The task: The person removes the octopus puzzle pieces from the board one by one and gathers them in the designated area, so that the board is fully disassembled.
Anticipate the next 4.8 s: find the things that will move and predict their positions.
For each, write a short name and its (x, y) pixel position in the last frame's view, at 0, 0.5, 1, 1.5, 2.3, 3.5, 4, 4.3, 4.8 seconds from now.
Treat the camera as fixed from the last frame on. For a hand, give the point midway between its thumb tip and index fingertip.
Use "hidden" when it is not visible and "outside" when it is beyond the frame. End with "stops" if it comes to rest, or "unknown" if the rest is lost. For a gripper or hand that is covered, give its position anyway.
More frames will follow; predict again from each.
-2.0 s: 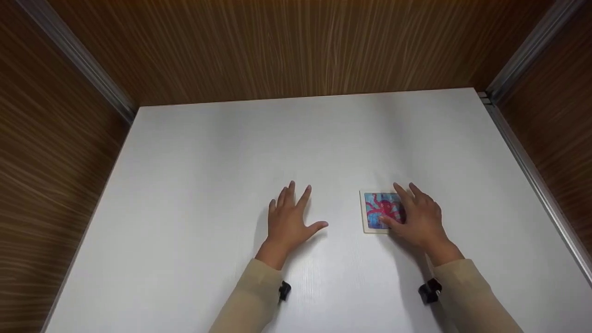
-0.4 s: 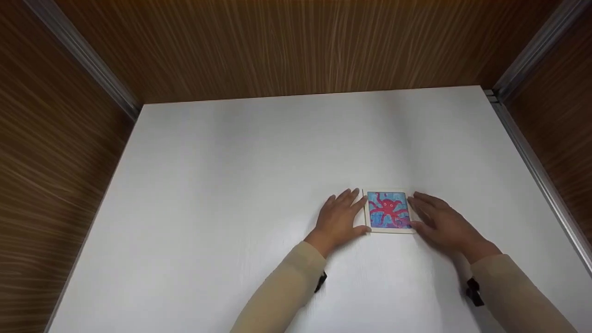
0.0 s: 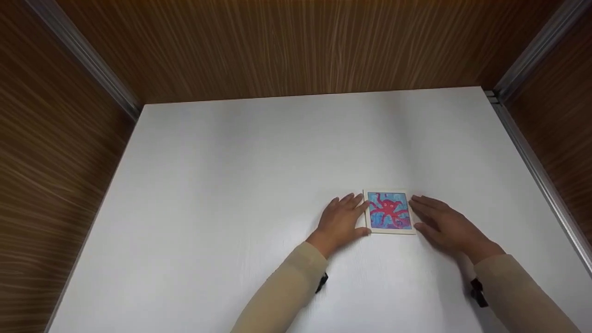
wooden octopus puzzle board: (389, 212) (389, 212) (388, 211) (377, 213) (353, 216) (331, 223) stops
blue corner puzzle piece: (375, 198) (375, 198) (374, 198) (362, 199) (339, 202) (317, 209) stops
blue and red edge puzzle piece: (388, 198) (388, 198) (387, 197) (375, 199) (353, 202) (330, 208) stops
right hand: (416, 212) (415, 213) (413, 213) (404, 215) (381, 217) (358, 224) (356, 225) unknown

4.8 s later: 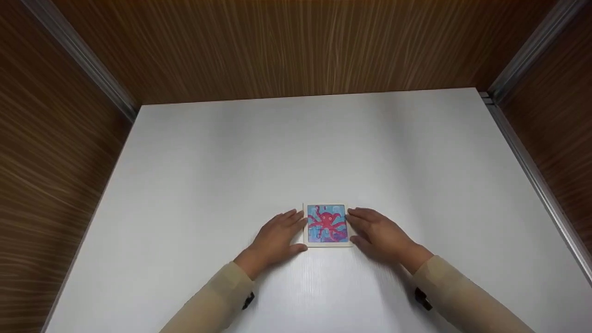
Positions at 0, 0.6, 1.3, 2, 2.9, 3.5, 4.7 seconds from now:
left hand: (312, 230) (313, 231) (324, 235) stops
right hand: (353, 226) (351, 219) (339, 209) (323, 206) (314, 207) stops

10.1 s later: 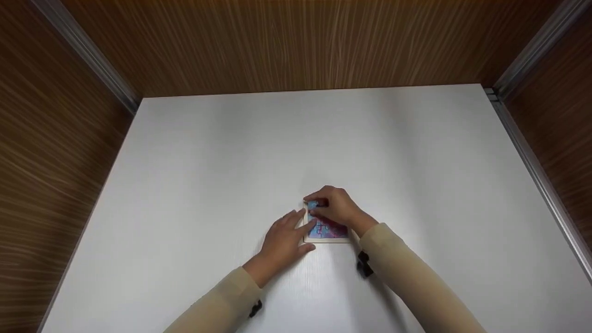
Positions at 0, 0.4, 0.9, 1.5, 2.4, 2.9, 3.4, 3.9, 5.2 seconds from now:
blue corner puzzle piece: (313, 204) (314, 202) (324, 194) (338, 196) (355, 202) (359, 205) (360, 205) (360, 205) hidden
right hand: (313, 203) (313, 200) (324, 190) (339, 192) (359, 199) (363, 201) (364, 200) (363, 197) (327, 194)

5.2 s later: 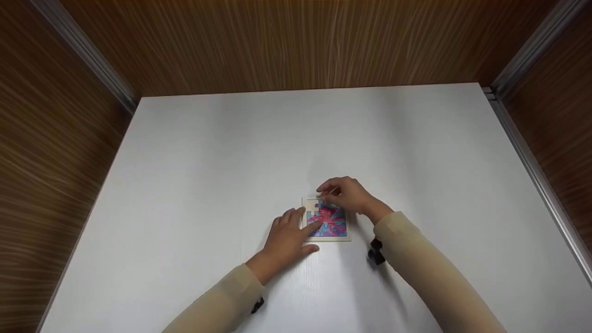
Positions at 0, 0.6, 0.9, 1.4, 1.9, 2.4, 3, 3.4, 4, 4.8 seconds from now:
blue and red edge puzzle piece: (325, 204) (325, 204) (325, 204) (325, 204) (323, 205) (322, 203) (324, 204) (324, 203) (326, 199) (347, 195)
right hand: (325, 193) (320, 199) (320, 201) (320, 205) (320, 204) (320, 201) (324, 203) (323, 204) (326, 198) (347, 194)

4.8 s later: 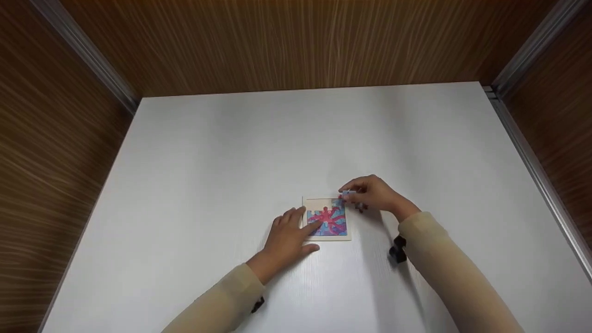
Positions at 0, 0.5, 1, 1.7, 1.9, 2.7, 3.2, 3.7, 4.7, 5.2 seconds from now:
blue and red edge puzzle piece: (347, 194) (363, 197) (373, 200) (379, 203) (379, 204) (381, 207) (381, 207) hidden hidden hidden
right hand: (347, 193) (366, 194) (377, 198) (383, 201) (385, 200) (379, 195) (365, 195) (355, 195) (336, 194) (335, 200)

